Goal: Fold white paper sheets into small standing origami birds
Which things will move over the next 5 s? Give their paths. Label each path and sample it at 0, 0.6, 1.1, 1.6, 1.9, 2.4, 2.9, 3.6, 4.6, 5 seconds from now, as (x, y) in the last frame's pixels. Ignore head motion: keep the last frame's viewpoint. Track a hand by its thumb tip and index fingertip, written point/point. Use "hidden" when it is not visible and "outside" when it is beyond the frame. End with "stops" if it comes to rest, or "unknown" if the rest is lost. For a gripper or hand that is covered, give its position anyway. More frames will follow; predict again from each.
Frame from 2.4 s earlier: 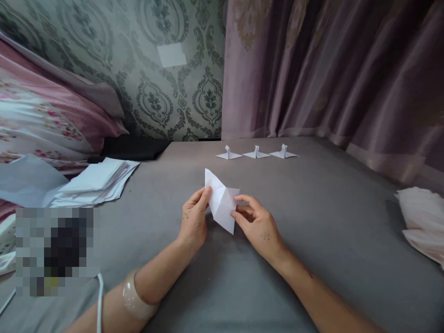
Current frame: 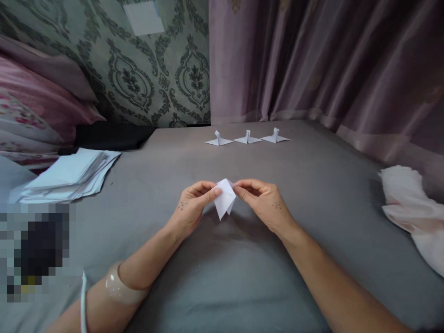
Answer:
folded white origami paper: (225, 197) (224, 195) (226, 198) (214, 180) (207, 170) (208, 171) (207, 173) (202, 171) (204, 171) (205, 174)
left hand: (222, 190)/(219, 191) (224, 193)/(217, 185) (228, 193)/(226, 190) (213, 181)/(207, 173) (207, 175)/(203, 174) (205, 175)/(199, 168) (205, 178)/(201, 172) (202, 176)/(200, 173) (205, 178)/(206, 175) (205, 178)/(207, 176)
right hand: (234, 188)/(232, 189) (230, 194)/(229, 186) (228, 194)/(230, 184) (218, 180)/(216, 173) (211, 171)/(222, 151) (208, 174)/(208, 175) (208, 180)/(210, 171) (210, 179)/(205, 176) stops

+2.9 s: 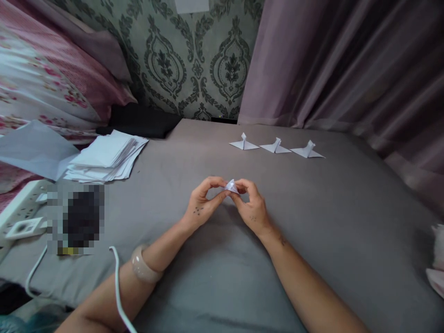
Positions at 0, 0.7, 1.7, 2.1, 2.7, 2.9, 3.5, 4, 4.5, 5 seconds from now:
folded white origami paper: (231, 187) (227, 186) (229, 186) (230, 189) (230, 199) (230, 200) (227, 203) (232, 199) (238, 196) (236, 186)
left hand: (228, 194)/(226, 186) (227, 192)/(225, 189) (229, 193)/(230, 190) (229, 193)/(231, 192) (230, 193)/(229, 193) (230, 194)/(229, 193) (230, 194)/(223, 184) (238, 200)/(235, 205) (240, 203)/(238, 207) (231, 191)/(231, 197)
right hand: (230, 193)/(234, 184) (234, 195)/(230, 193) (234, 193)/(231, 191) (234, 193)/(232, 192) (232, 193)/(233, 194) (232, 194)/(232, 196) (230, 193)/(228, 193) (242, 178)/(231, 186) (245, 177)/(239, 184) (245, 178)/(239, 180)

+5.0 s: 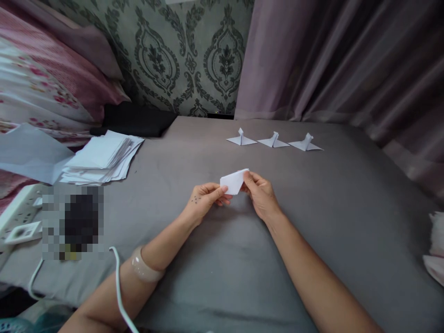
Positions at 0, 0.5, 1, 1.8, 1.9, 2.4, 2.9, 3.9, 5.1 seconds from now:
folded white origami paper: (234, 182) (231, 181) (225, 182) (223, 182) (223, 182) (224, 180) (222, 181) (227, 198) (228, 194)
left hand: (230, 187)/(229, 193) (224, 183)/(227, 190) (219, 178)/(222, 180) (223, 182)/(221, 178) (222, 182)/(219, 179) (223, 183)/(221, 179) (218, 179)/(217, 177) (221, 193)/(225, 192) (223, 192)/(230, 192)
right hand: (243, 173)/(237, 176) (234, 182)/(233, 189) (235, 185)/(228, 182) (224, 190)/(227, 184) (223, 189)/(224, 188) (225, 187)/(226, 189) (223, 193)/(224, 191) (234, 194)/(232, 195) (234, 191)/(236, 194)

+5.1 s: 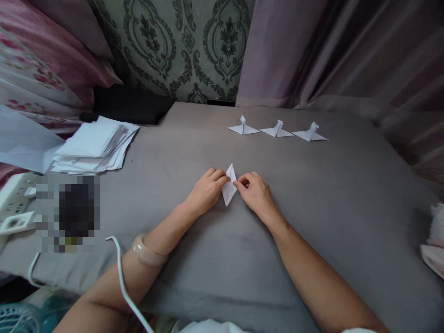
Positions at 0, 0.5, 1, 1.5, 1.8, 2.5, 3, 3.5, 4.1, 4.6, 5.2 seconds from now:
folded white origami paper: (230, 185) (230, 185) (231, 184) (227, 172) (233, 180) (229, 188) stops
left hand: (224, 183)/(231, 182) (223, 190)/(230, 187) (241, 201)/(232, 185) (222, 172)/(225, 174) (229, 174)/(230, 181) (218, 189)/(226, 185) (222, 185)/(222, 187) (218, 175)/(219, 181) (222, 183)/(222, 185) (224, 182)/(222, 185) (226, 182)/(230, 182)
right hand: (236, 182)/(237, 185) (236, 183)/(238, 182) (244, 186)/(236, 182) (243, 179)/(248, 164) (234, 176)/(240, 165) (243, 188)/(233, 186) (237, 184)/(235, 187) (236, 181)/(237, 186) (235, 182)/(237, 187) (236, 182)/(237, 187) (236, 183)/(238, 182)

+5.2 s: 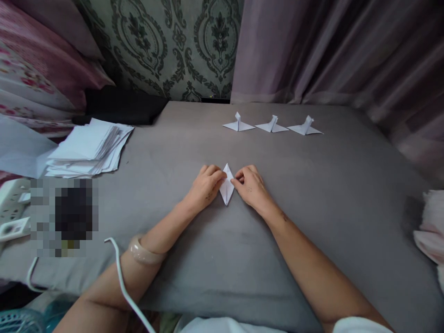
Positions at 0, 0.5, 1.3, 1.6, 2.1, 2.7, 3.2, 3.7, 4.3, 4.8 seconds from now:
folded white origami paper: (227, 184) (227, 184) (226, 184) (226, 184) (230, 175) (224, 165) (226, 170) (224, 176) (224, 178) (225, 182)
left hand: (223, 179)/(227, 179) (220, 186)/(232, 185) (212, 183)/(221, 185) (218, 178)/(221, 180) (225, 179)/(222, 173) (216, 173)/(218, 169) (220, 173)/(214, 162) (225, 177)/(221, 176) (226, 175)/(224, 172) (227, 177)/(226, 174)
right hand: (233, 180)/(235, 178) (234, 180)/(236, 176) (240, 183)/(236, 178) (237, 182)/(232, 181) (236, 173)/(231, 170) (233, 172)/(238, 167) (232, 172)/(229, 170) (228, 176)/(223, 175) (224, 178)/(222, 173) (226, 179)/(224, 177)

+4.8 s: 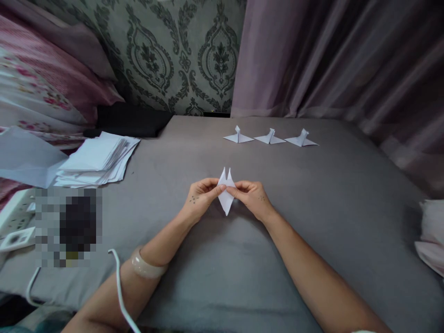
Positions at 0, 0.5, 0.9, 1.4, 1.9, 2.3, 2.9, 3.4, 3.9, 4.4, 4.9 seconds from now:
left hand: (228, 187)/(226, 184) (224, 184)/(223, 184) (226, 183)/(224, 183) (232, 192)/(232, 192) (232, 190)/(233, 189) (233, 191)/(232, 194) (231, 188)/(229, 192) (222, 183)/(221, 176) (215, 198)/(225, 190) (217, 196)/(221, 192) (213, 194)/(219, 192)
right hand: (226, 189)/(225, 187) (227, 189)/(226, 184) (230, 183)/(230, 182) (233, 182)/(229, 181) (232, 181)/(229, 185) (232, 181)/(233, 182) (242, 171)/(232, 179) (231, 183)/(233, 178) (235, 193)/(227, 190) (232, 197)/(230, 194) (231, 190)/(231, 193)

